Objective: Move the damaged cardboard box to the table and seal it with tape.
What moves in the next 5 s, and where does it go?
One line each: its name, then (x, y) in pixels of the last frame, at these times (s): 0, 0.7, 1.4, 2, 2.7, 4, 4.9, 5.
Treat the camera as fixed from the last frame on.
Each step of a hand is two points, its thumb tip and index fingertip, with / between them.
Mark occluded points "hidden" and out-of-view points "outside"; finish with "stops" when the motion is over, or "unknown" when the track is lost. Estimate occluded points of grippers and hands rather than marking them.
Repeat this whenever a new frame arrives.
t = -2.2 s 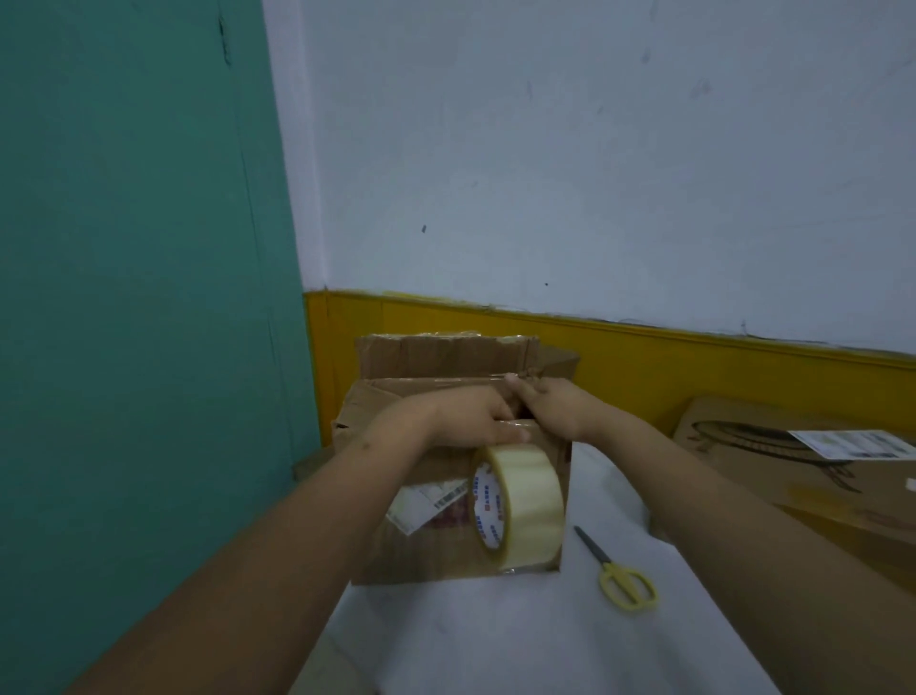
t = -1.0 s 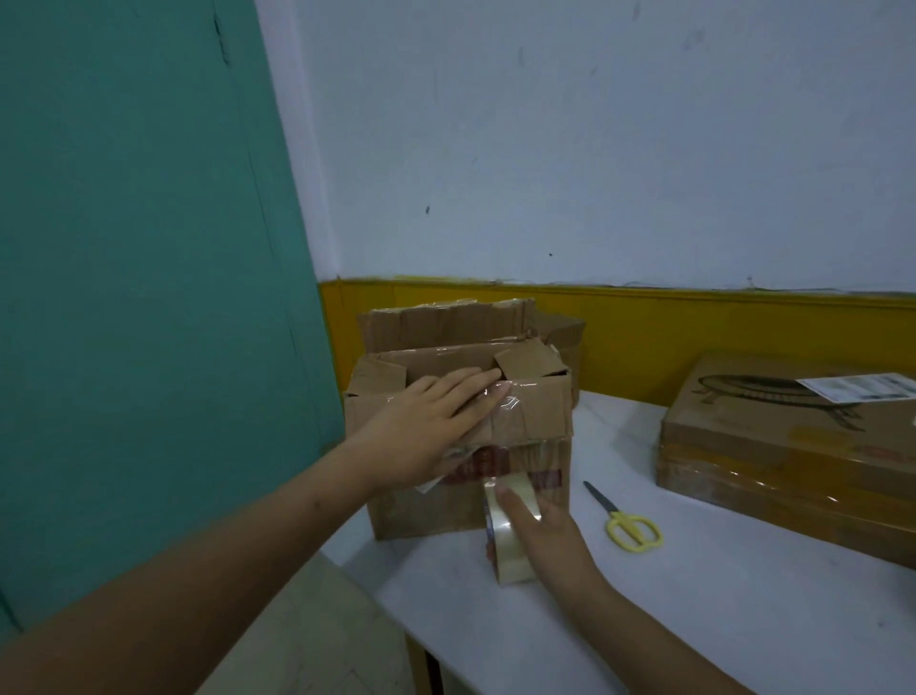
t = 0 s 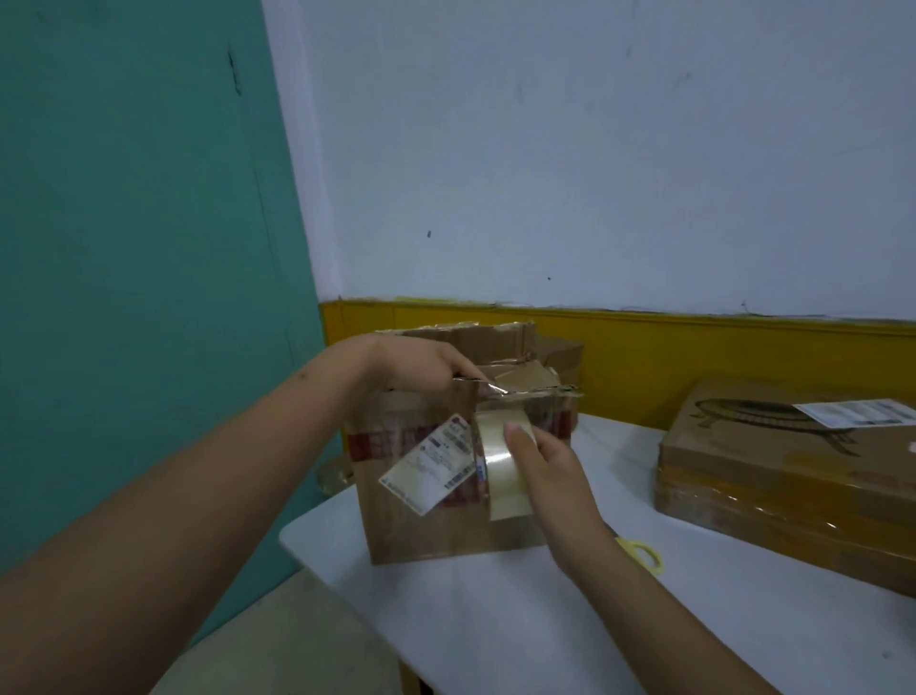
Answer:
roll of clear packing tape: (505, 464) (500, 424) (499, 470) (493, 492) (506, 500) (497, 531) (549, 591) (550, 590)
yellow-handled scissors: (634, 550) (634, 550) (634, 550) (634, 550) (633, 536) (547, 444) (600, 515) (606, 523)
left hand: (455, 399)/(502, 398) (507, 354)/(487, 378) (508, 399)/(506, 366) (502, 394)/(491, 384) (512, 448)/(469, 437) (508, 479)/(502, 482) (558, 553)/(548, 522) (566, 553)/(551, 526)
right hand: (508, 420)/(487, 435) (485, 413)/(485, 416) (494, 406)/(482, 434) (591, 470)/(610, 502) (636, 535)/(660, 548) (552, 449)/(547, 459) (520, 514)/(537, 524) (523, 510)/(546, 521)

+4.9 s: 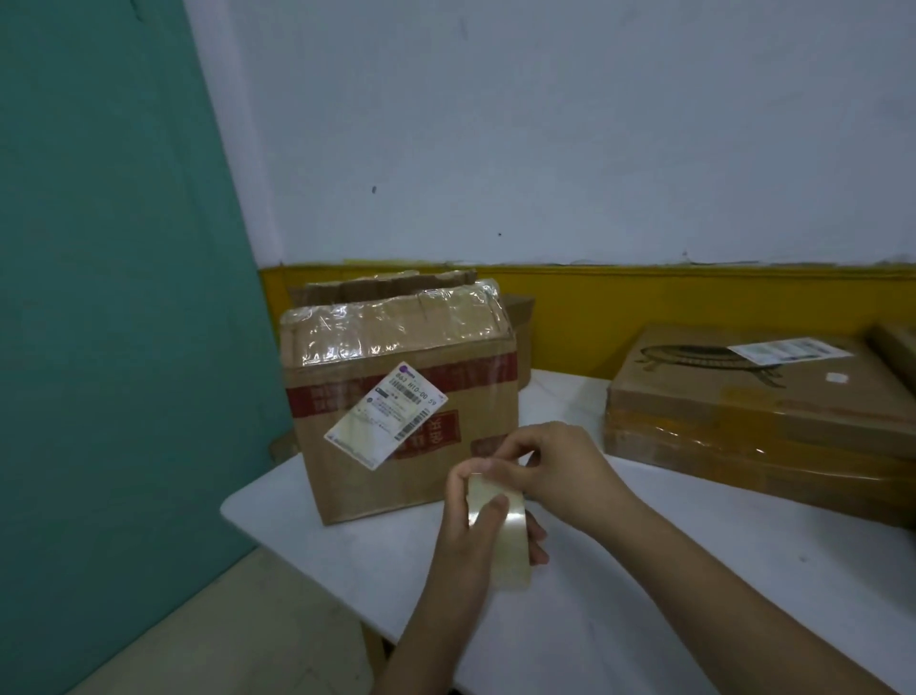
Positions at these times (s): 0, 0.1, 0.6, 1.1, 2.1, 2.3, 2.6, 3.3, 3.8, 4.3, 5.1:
cardboard box with red stripe and shipping label: (405, 396) (405, 396) (405, 396) (405, 396) (402, 404) (410, 404) (408, 400) (408, 397) (419, 401) (418, 411) (414, 392)
roll of clear packing tape: (499, 530) (500, 529) (356, 608) outside (362, 656) stops
yellow-handled scissors: (553, 459) (559, 466) (587, 499) stops
left hand: (509, 494)/(500, 467) (517, 494)/(502, 470) (411, 502)/(386, 442) (360, 597)/(312, 535) (389, 355)/(393, 318) (427, 323)/(414, 274) (457, 354)/(459, 345) (460, 346)/(439, 303) (441, 323)/(418, 246) (428, 324)/(422, 331) (317, 503)/(284, 511)
right hand: (470, 460)/(489, 470) (474, 456)/(497, 466) (426, 437)/(445, 462) (409, 526)/(431, 519) (486, 321)/(481, 295) (452, 311)/(442, 305) (453, 338)/(451, 349) (473, 338)/(514, 280) (478, 325)/(521, 259) (481, 317)/(464, 313) (402, 448)/(392, 452)

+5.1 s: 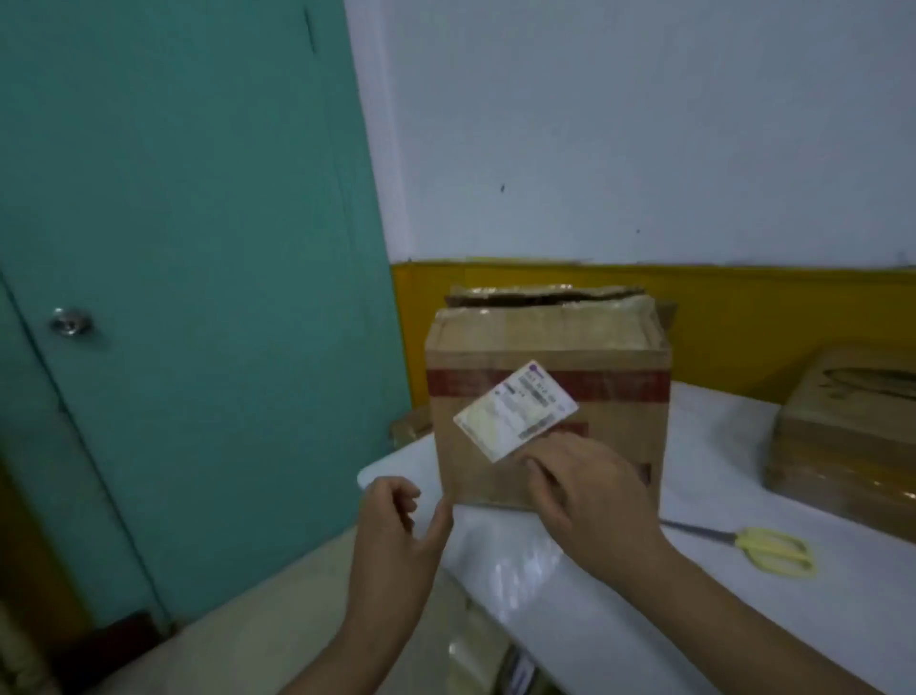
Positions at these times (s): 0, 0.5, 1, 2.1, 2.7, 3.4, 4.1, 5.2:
cardboard box with red stripe and shipping label: (550, 398) (550, 398) (550, 398) (550, 398) (550, 398) (550, 398) (550, 398) (541, 425)
roll of clear packing tape: (497, 665) outside (427, 600) (523, 237) (537, 254) (545, 270) (542, 276) (561, 286)
left hand: (447, 499)/(418, 502) (506, 616)/(480, 597) (500, 538)/(479, 543) (566, 199)/(551, 227) (574, 226)/(558, 248) (551, 268)/(532, 246) (498, 296)/(503, 282) (528, 293)/(536, 284)
right hand: (536, 460)/(524, 461) (497, 551)/(480, 546) (493, 553)/(489, 560) (630, 239)/(641, 252) (632, 266)/(652, 269) (632, 277)/(633, 289) (641, 312)/(652, 319) (653, 385)/(653, 386)

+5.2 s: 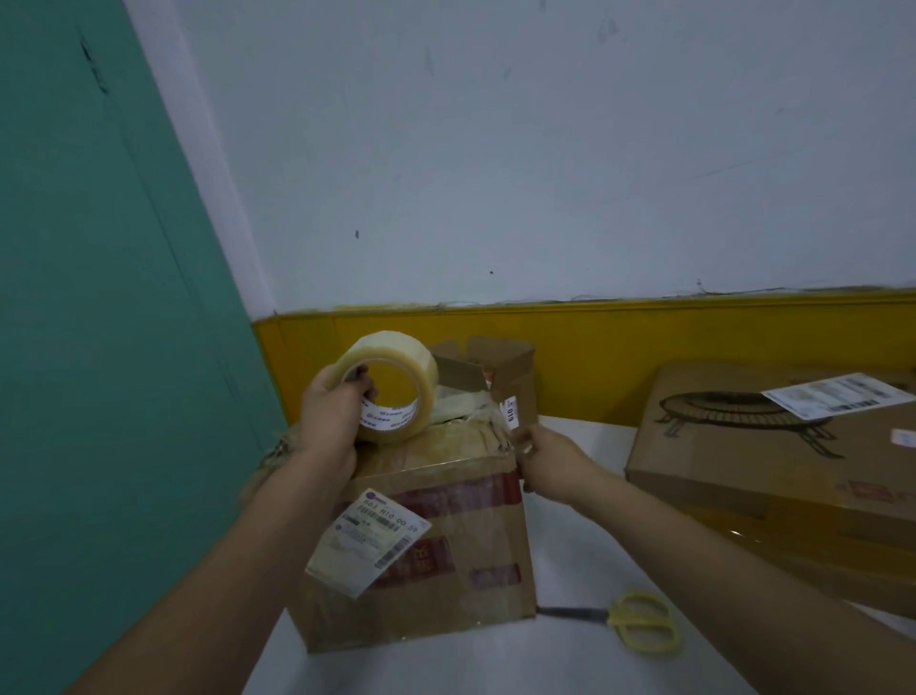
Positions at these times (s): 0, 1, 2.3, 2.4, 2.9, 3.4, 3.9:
cardboard box with red stripe and shipping label: (405, 523) (412, 522) (426, 514) (417, 518) (380, 524) (369, 512) (378, 493)
roll of clear packing tape: (385, 385) (225, 424) (264, 533) (261, 540) (237, 584) (326, 612) (353, 595)
left hand: (367, 378)/(372, 369) (220, 380)/(277, 352) (273, 487)/(278, 429) (270, 493)/(279, 451) (266, 492)/(285, 524) (331, 515)/(350, 523) (352, 514)/(381, 535)
right hand: (512, 452)/(514, 450) (473, 390)/(477, 374) (273, 496)/(378, 490) (268, 502)/(370, 479) (253, 494)/(295, 466) (289, 495)/(302, 456) (514, 481)/(524, 496)

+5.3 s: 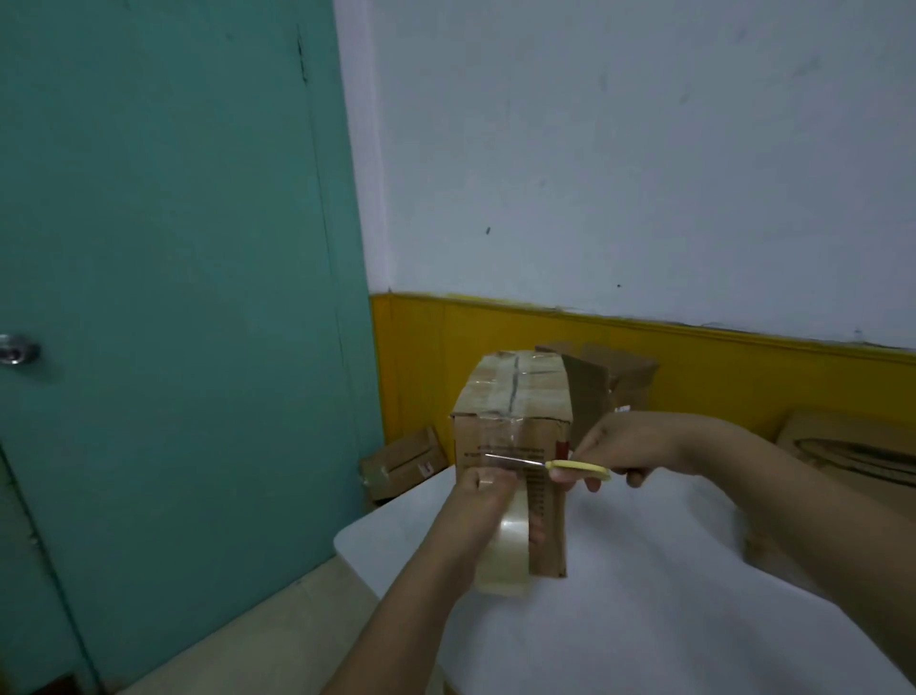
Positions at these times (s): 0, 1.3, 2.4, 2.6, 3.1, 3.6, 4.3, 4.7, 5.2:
cardboard box with red stripe and shipping label: (515, 451) (515, 451) (515, 451) (515, 451) (515, 451) (515, 469) (516, 451) (553, 450) (572, 503)
roll of clear packing tape: (502, 539) (593, 660) outside outside outside hidden hidden hidden hidden
yellow-handled scissors: (555, 466) (684, 602) stops
left hand: (519, 457)/(521, 467) (618, 598)/(619, 588) (490, 650)/(428, 569) (513, 625)/(461, 566) (442, 416)/(437, 390) (517, 433)/(522, 387) (513, 406)/(498, 401) (554, 465)/(506, 417) (540, 357)/(498, 318)
right hand: (546, 468)/(562, 488) (663, 553)/(669, 559) (506, 628)/(523, 631) (530, 620)/(565, 582) (575, 386)/(568, 385) (539, 410)/(526, 405) (548, 431)/(551, 389) (572, 375)/(606, 365) (597, 349)/(608, 351)

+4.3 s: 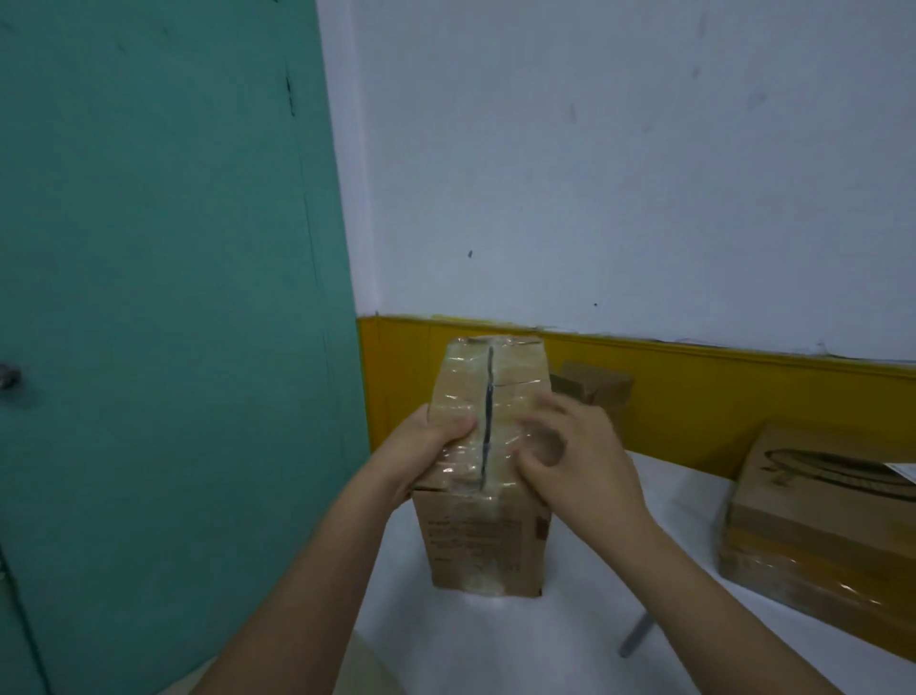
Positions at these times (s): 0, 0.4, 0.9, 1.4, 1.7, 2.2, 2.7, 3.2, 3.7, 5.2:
cardboard box with red stripe and shipping label: (487, 466) (521, 465) (540, 517) (551, 523) (544, 493) (546, 482) (551, 496) (557, 499) (586, 494) outside
left hand: (480, 420)/(468, 416) (517, 477)/(473, 431) (496, 368)/(462, 333) (557, 400)/(552, 382) (518, 394)/(474, 350) (505, 418)/(509, 418) (523, 438)/(532, 446) (469, 416)/(502, 426) (471, 432)/(519, 439) (797, 566)/(823, 597)
right hand: (512, 443)/(516, 402) (530, 386)/(570, 377) (554, 361)/(570, 363) (564, 377)/(566, 353) (571, 408)/(552, 419) (563, 413)/(551, 411) (588, 406)/(560, 423) (597, 478)/(600, 431) (613, 451)/(595, 406) outside

